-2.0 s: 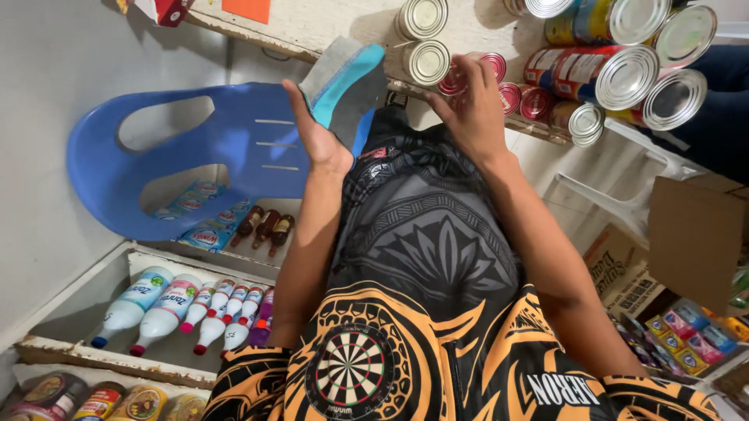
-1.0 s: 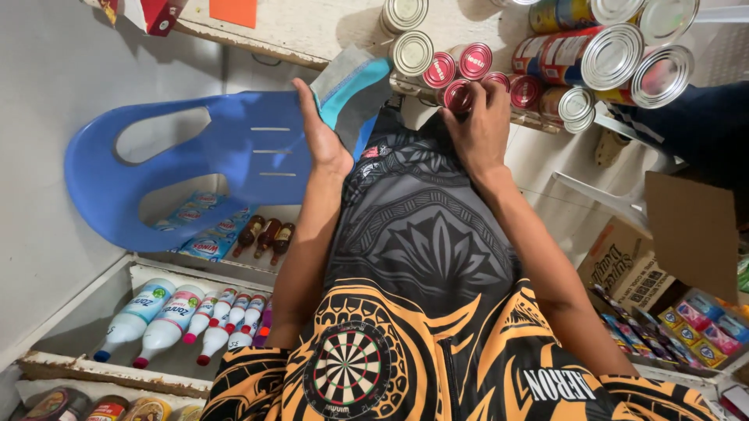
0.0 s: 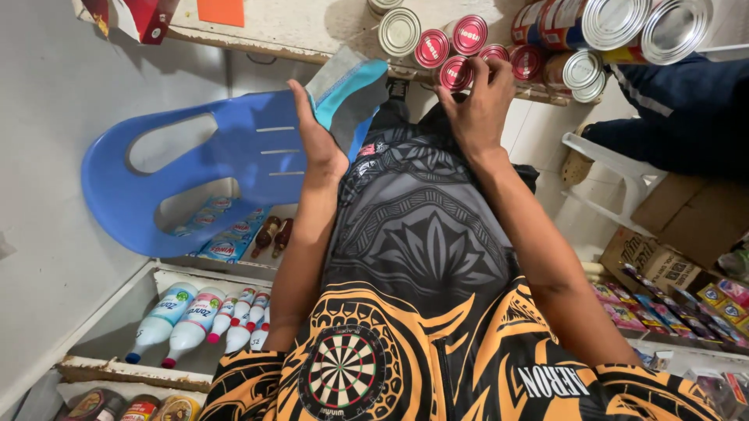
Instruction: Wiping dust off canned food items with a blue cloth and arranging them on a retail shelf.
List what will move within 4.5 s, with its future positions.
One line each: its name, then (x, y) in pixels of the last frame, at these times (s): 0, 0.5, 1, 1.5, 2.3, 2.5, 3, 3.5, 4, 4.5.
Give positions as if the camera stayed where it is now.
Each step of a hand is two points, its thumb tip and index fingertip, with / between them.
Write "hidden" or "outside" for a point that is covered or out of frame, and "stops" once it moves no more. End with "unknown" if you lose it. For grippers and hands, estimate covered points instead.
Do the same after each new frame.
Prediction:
blue and grey cloth: (349, 91) (345, 91) (478, 123) (666, 336) (477, 23) outside outside (490, 47) (496, 52) (500, 52)
red-lidded Fiesta can: (456, 76) (456, 80) (550, 164) (670, 356) (493, 117) (476, 80) (476, 60) hidden hidden hidden
yellow-orange Holiday can: (588, 90) (588, 90) (588, 90) (588, 90) (588, 90) (588, 90) (588, 90) (588, 90) (588, 90) (585, 71)
left hand: (289, 86)/(337, 68) (287, 90)/(332, 68) (434, 146)/(441, 113) (657, 346)/(661, 317) outside outside (386, 17)/outside (442, 60)/(466, 30) (461, 60)/(488, 30) (488, 25)/(490, 51)
right hand: (438, 87)/(469, 58) (445, 87)/(473, 61) (557, 171)/(588, 130) (682, 377)/(699, 358) (470, 118)/(513, 106) (456, 82)/(498, 66) (459, 76)/(514, 55) (469, 85)/(521, 70) (561, 66)/(613, 63) (566, 89)/(628, 62)

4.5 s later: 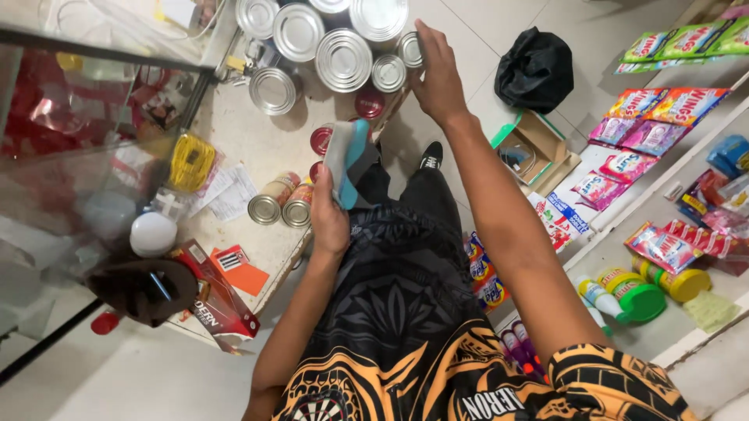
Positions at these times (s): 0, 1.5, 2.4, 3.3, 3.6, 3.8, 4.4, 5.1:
blue and grey cloth: (346, 160) outside outside outside outside outside outside outside
yellow-orange Holiday can: (411, 50) outside (743, 416) outside outside outside outside outside
left hand: (320, 174)/(345, 161) (682, 399)/outside (748, 402)/outside outside outside outside outside outside
right hand: (418, 74)/(415, 23) outside outside/(739, 410) outside outside outside outside outside

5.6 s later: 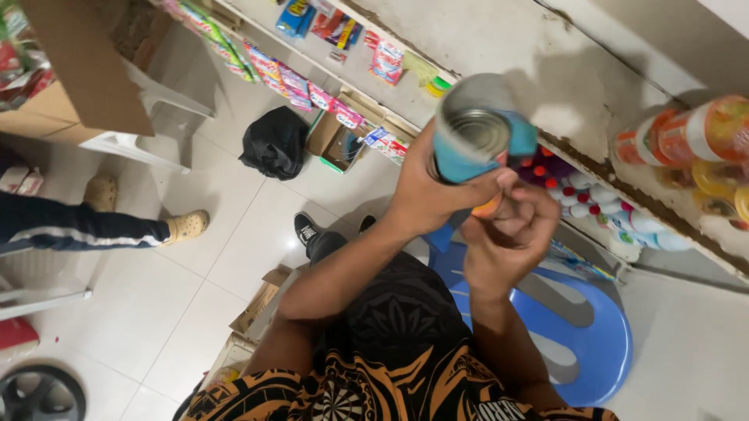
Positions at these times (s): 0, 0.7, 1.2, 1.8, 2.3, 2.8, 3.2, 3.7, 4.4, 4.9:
blue and grey cloth: (474, 140) (504, 147) (480, 140) (449, 145) (376, 138) (302, 147) (225, 153) (162, 167) (168, 145) (162, 146)
yellow-orange Holiday can: (481, 150) (502, 149) (482, 157) (459, 172) (410, 172) (359, 167) (299, 173) (265, 177) (256, 177) (255, 195)
left hand: (511, 188)/(491, 135) (522, 198)/(510, 112) (497, 187)/(489, 123) (478, 176)/(456, 134) (358, 152)/(401, 145) (293, 173)/(333, 126) (208, 207)/(261, 137) (103, 202)/(180, 160) (152, 156)/(168, 120) (181, 185)/(168, 160)
right hand: (463, 217)/(521, 198) (488, 221)/(539, 194) (486, 220)/(511, 182) (444, 220)/(476, 198) (403, 215)/(431, 177) (349, 183)/(375, 140) (282, 189)/(308, 142) (252, 184)/(272, 145) (231, 186)/(247, 149) (239, 196)/(258, 160)

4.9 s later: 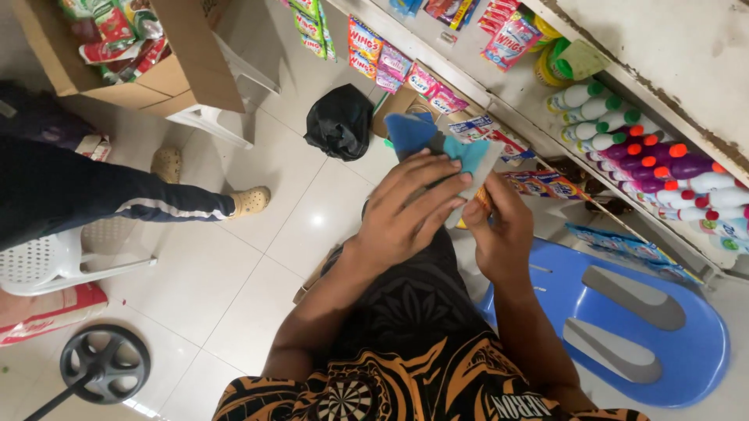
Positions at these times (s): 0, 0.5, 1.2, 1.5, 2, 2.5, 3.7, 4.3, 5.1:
blue and grey cloth: (456, 158) (449, 164) (463, 150) (474, 157) (500, 168) (502, 186) (488, 167) stops
yellow-orange Holiday can: (477, 201) (475, 190) (481, 197) (484, 201) (506, 205) (515, 208) (521, 190) (508, 202) (514, 204)
left hand: (465, 197)/(471, 174) (448, 179)/(463, 142) (451, 188)/(465, 153) (473, 189)/(483, 147) (492, 231)/(496, 166) (492, 246)/(502, 174) (484, 239)/(491, 169) (498, 240)/(499, 159) (465, 220)/(490, 168)
right hand: (467, 203)/(474, 165) (457, 208)/(481, 160) (465, 214)/(490, 167) (466, 216)/(488, 172) (490, 218)/(512, 183) (495, 218)/(522, 180) (501, 202)/(533, 163) (489, 208)/(517, 174) (510, 225)/(536, 179)

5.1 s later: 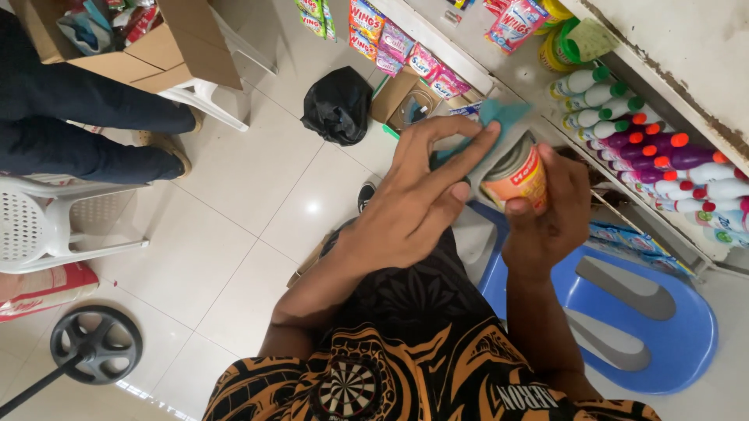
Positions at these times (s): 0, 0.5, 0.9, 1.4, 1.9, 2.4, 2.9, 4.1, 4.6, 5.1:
blue and grey cloth: (486, 131) (484, 158) (462, 165) (468, 137) (465, 164) (462, 178) (465, 185) (450, 184) (427, 197) (440, 191)
yellow-orange Holiday can: (515, 175) (511, 192) (510, 183) (498, 178) (495, 187) (502, 174) (496, 160) (478, 175) (454, 184) (467, 171)
left hand: (463, 188)/(493, 132) (484, 218)/(486, 176) (474, 190)/(469, 138) (479, 195)/(475, 134) (456, 182)/(477, 131) (468, 200)/(475, 136) (480, 198)/(472, 128) (472, 211)/(472, 125) (478, 230)/(479, 156) (495, 224)/(473, 122)
right hand: (510, 197)/(540, 150) (491, 214)/(512, 163) (492, 211)/(524, 158) (480, 195)/(508, 149) (475, 208)/(504, 160) (500, 219)/(536, 156) (469, 203)/(515, 151) (483, 216)/(504, 165) (469, 227)/(480, 181) (482, 214)/(504, 163)

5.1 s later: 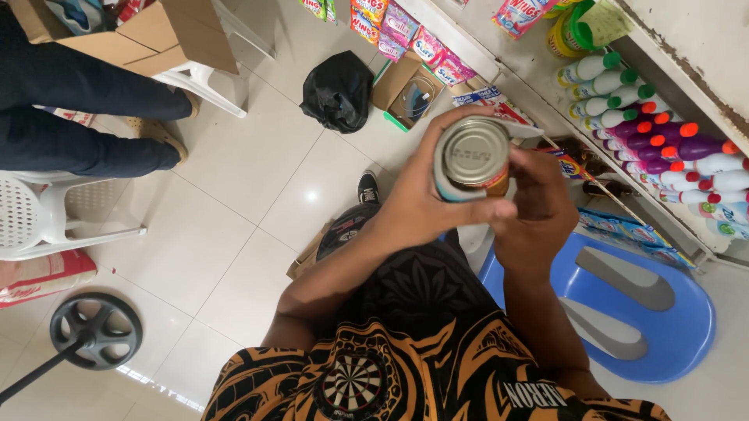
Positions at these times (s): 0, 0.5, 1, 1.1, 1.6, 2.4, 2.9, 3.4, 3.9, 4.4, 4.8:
blue and grey cloth: (447, 181) (468, 183) (471, 188) (467, 190) (448, 178) (434, 204) (437, 183) (465, 178) (465, 172) (461, 175) (457, 202)
yellow-orange Holiday can: (476, 160) (497, 152) (488, 156) (483, 161) (473, 153) (457, 172) (498, 168) (539, 154) (550, 161) (539, 178) (518, 173)
left hand: (505, 216)/(484, 109) (481, 192)/(483, 100) (494, 197)/(489, 121) (489, 204)/(491, 130) (498, 197)/(483, 118) (477, 193)/(497, 141) (482, 197)/(497, 124) (439, 166)/(471, 161) (447, 161)/(471, 176) (450, 176)/(486, 101) (445, 187)/(500, 125)
right hand: (491, 205)/(514, 153) (497, 196)/(522, 150) (491, 201)/(504, 157) (488, 208)/(497, 164) (480, 198)/(507, 157) (454, 214)/(468, 191) (460, 209)/(516, 160) (507, 171)/(618, 131) (507, 179)/(608, 139) (499, 205)/(577, 136) (498, 205)/(563, 127)

